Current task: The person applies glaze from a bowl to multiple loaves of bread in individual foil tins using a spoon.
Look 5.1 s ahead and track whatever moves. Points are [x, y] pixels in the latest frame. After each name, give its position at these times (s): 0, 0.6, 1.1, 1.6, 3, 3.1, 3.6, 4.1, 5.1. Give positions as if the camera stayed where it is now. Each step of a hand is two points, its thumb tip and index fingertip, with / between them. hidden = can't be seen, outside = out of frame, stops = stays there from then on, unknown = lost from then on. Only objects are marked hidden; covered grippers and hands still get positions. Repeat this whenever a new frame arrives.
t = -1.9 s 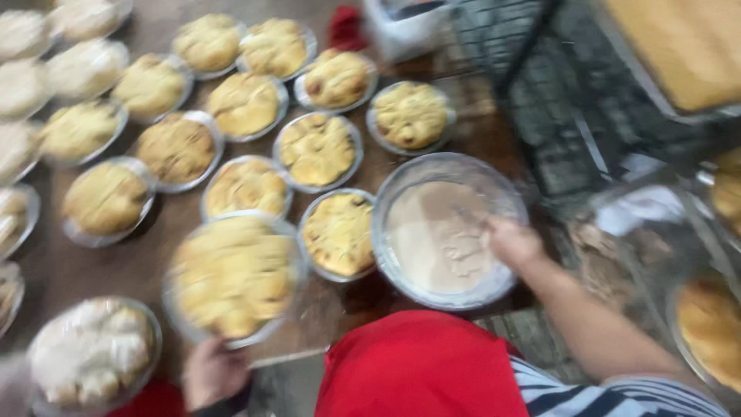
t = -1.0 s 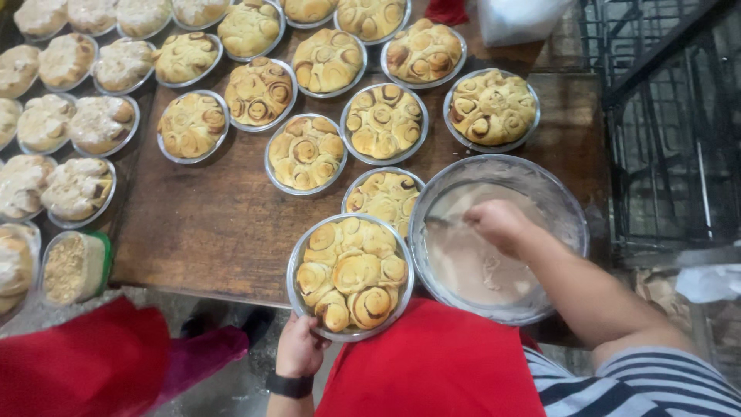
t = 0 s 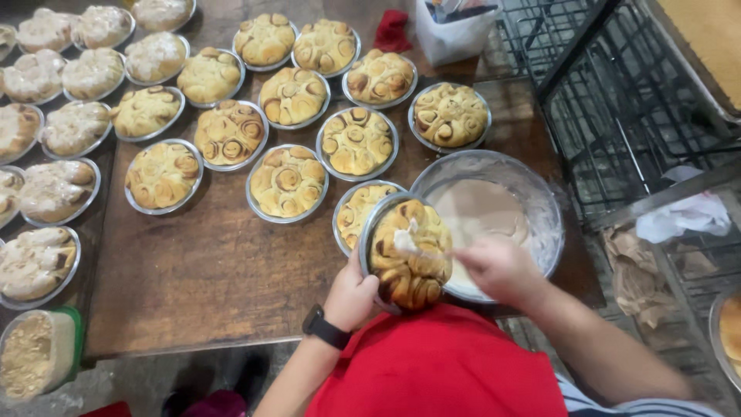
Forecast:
metal spoon: [419, 246] [435, 229] [433, 215] hidden [432, 222] [431, 242] [446, 230] [459, 220] [463, 248]
left hand: [371, 274]/[362, 230] [370, 276]/[367, 236] [375, 278]/[370, 235] [372, 280]/[363, 242] [386, 288]/[376, 246] [384, 285]/[375, 245] [375, 283]/[365, 249] [372, 287]/[364, 252] [369, 284]/[361, 252]
right hand: [464, 261]/[447, 253] [474, 243]/[458, 233] [461, 222]/[452, 218] [528, 226]/[535, 236] [476, 240]/[464, 234] [474, 247]/[461, 245] [520, 232]/[494, 222] [485, 244]/[475, 234] [501, 257]/[491, 253]

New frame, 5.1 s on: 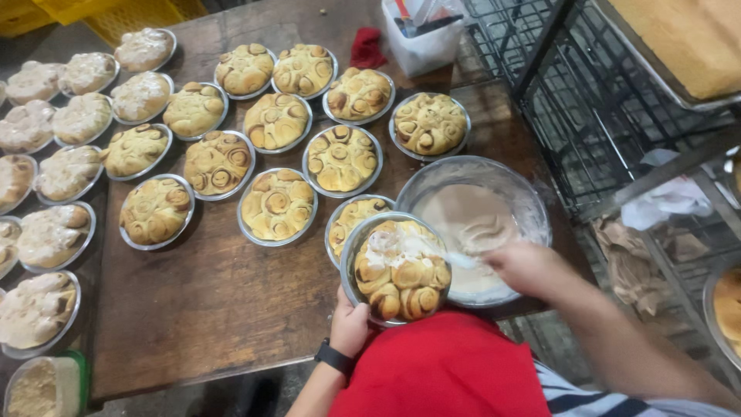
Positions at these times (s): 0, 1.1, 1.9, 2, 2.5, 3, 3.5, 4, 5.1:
metal spoon: [456, 258] [417, 266] [442, 264] [473, 252] [446, 235] [466, 255] [486, 275] [453, 237] [468, 239]
left hand: [368, 302]/[358, 271] [372, 295]/[357, 266] [368, 296]/[356, 268] [368, 298]/[354, 268] [369, 299]/[352, 268] [364, 304]/[368, 285] [368, 311]/[370, 287] [369, 306]/[377, 291] [372, 314]/[364, 284]
right hand: [494, 264]/[485, 260] [455, 279]/[441, 271] [485, 268]/[466, 269] [501, 257]/[498, 258] [477, 254]/[474, 242] [525, 245]/[537, 246] [499, 272]/[492, 270] [488, 250]/[486, 245] [493, 252]/[489, 246]

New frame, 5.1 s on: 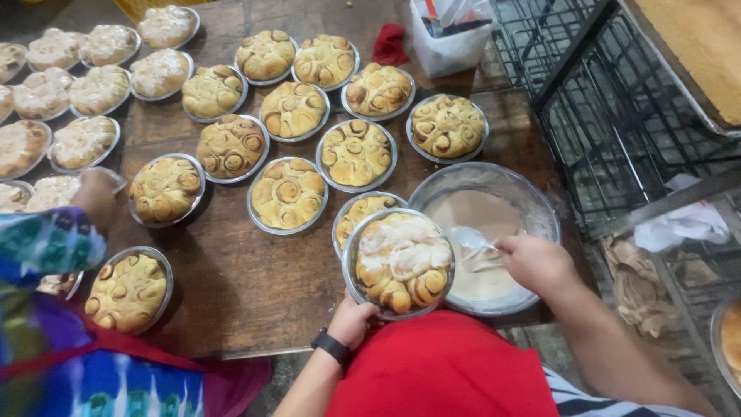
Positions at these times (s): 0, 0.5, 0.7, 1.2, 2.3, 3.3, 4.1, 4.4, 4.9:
foil tin of swirl bread: [399, 263] [401, 261] [385, 265] [378, 261] [400, 258] [401, 248] [382, 235] stops
metal spoon: [476, 241] [460, 285] [505, 229] [512, 273] [428, 250] [430, 266] [504, 257] [427, 260] [458, 263]
left hand: [373, 308]/[367, 277] [354, 268]/[356, 243] [345, 292]/[356, 283] [349, 300]/[360, 285] [382, 298]/[391, 280] [382, 288]/[382, 270] [379, 280]/[389, 273] stops
right hand: [501, 256]/[496, 250] [496, 289]/[483, 282] [532, 245]/[530, 239] [538, 276]/[530, 275] [457, 256]/[444, 252] [459, 263]/[447, 262] [525, 256]/[525, 257] [462, 280]/[450, 270] [483, 266]/[474, 265]

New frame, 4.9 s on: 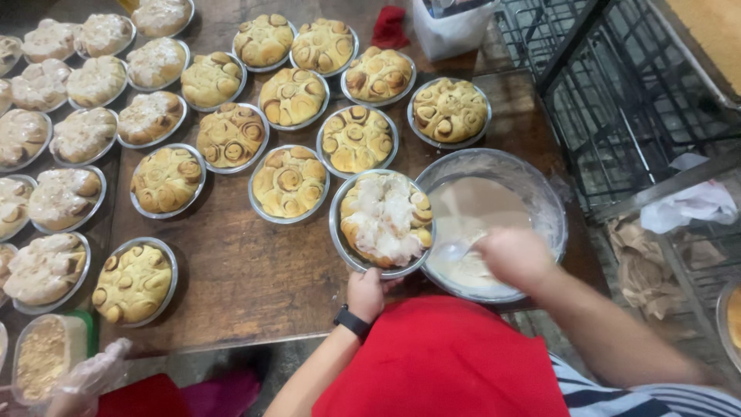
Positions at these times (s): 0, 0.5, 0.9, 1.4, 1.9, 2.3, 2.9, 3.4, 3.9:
foil tin of swirl bread: [383, 224] [382, 226] [382, 227] [384, 232] [382, 236] [381, 233] [388, 241] [386, 244] [380, 241]
metal spoon: [459, 249] [509, 218] [448, 206] [429, 230] [457, 205] [458, 211] [409, 205] [440, 190] [454, 208]
left hand: [377, 269]/[387, 258] [375, 269]/[385, 260] [377, 271]/[387, 261] [374, 270]/[378, 254] [372, 275]/[369, 253] [373, 268]/[371, 246] [376, 269]/[375, 245] stops
right hand: [483, 252]/[475, 251] [528, 232]/[518, 231] [475, 229]/[470, 222] [458, 234]/[443, 227] [481, 222]/[474, 216] [488, 213]/[483, 207] [442, 206]/[434, 207] [470, 200]/[466, 193] [474, 215]/[475, 209]

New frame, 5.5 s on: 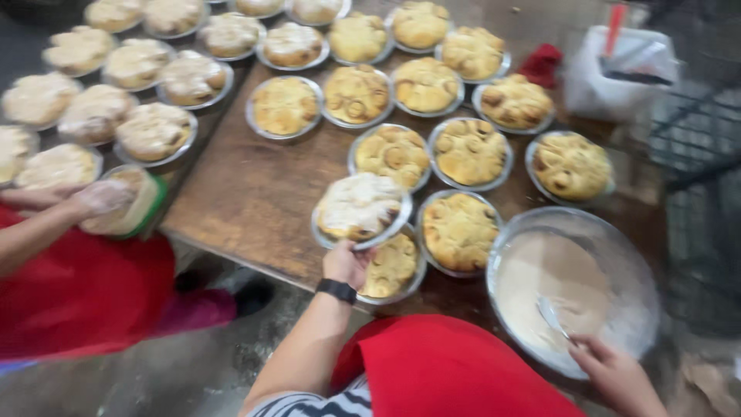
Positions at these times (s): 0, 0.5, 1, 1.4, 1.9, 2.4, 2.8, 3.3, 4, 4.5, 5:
foil tin of swirl bread: [361, 211] [250, 188] [250, 188] [250, 188] [250, 188] hidden hidden hidden hidden hidden hidden
foil tin of swirl bread: [388, 264] [388, 264] [379, 265] [377, 280] [376, 274] [500, 281] [517, 284] [520, 285] [521, 287] [522, 286] [511, 287]
metal spoon: [553, 320] [534, 314] [584, 298] [620, 284] [592, 331] [546, 282] [532, 273] [519, 275] [517, 280] [516, 284] [552, 299]
left hand: [352, 241]/[361, 233] [330, 242]/[326, 242] [345, 307]/[345, 294] [338, 319]/[334, 303] [329, 323]/[325, 293] [436, 300]/[441, 260] [456, 297]/[468, 257] [459, 298]/[468, 252] [455, 300]/[465, 255] [457, 301]/[466, 257] [451, 298]/[457, 260]
right hand: [575, 352]/[574, 342] [555, 345]/[551, 330] [612, 326]/[602, 314] [647, 305]/[638, 298] [620, 343]/[614, 341] [581, 316]/[575, 306] [566, 303]/[559, 287] [562, 308]/[546, 288] [580, 296]/[570, 286] [559, 309]/[549, 297] [589, 315]/[574, 306]

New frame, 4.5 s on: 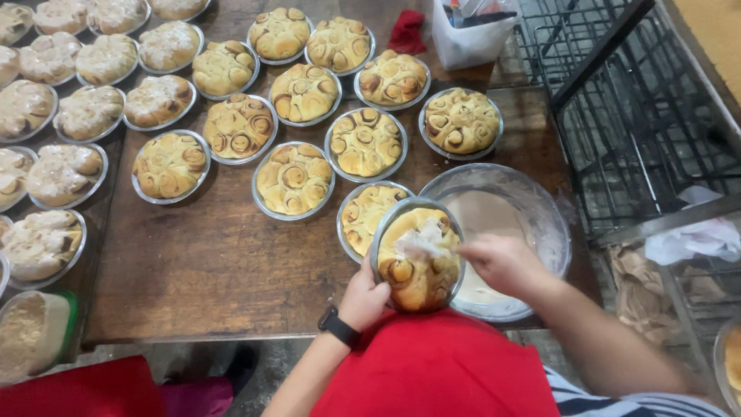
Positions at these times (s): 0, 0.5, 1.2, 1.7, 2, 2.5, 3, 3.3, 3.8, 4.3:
foil tin of swirl bread: [418, 255] [412, 258] [407, 258] [402, 257] [401, 255] [403, 254] [404, 255] [404, 256] [395, 243] [399, 242]
metal spoon: [431, 246] [468, 245] [438, 245] [470, 240] [486, 238] [462, 223] [436, 259] [421, 263] [482, 252] [430, 239]
left hand: [384, 285]/[379, 240] [380, 284]/[375, 245] [376, 285]/[370, 254] [371, 287]/[367, 257] [372, 288]/[365, 260] [373, 289]/[367, 263] [376, 285]/[369, 253] [376, 283]/[369, 253] [376, 284]/[365, 258] [380, 279]/[368, 252]
right hand: [473, 253]/[462, 246] [501, 247]/[487, 243] [479, 261]/[466, 253] [499, 249]/[492, 236] [514, 248]/[504, 240] [475, 245]/[467, 242] [472, 265]/[461, 258] [465, 274]/[448, 261] [506, 262]/[499, 258] [458, 255]/[445, 248]

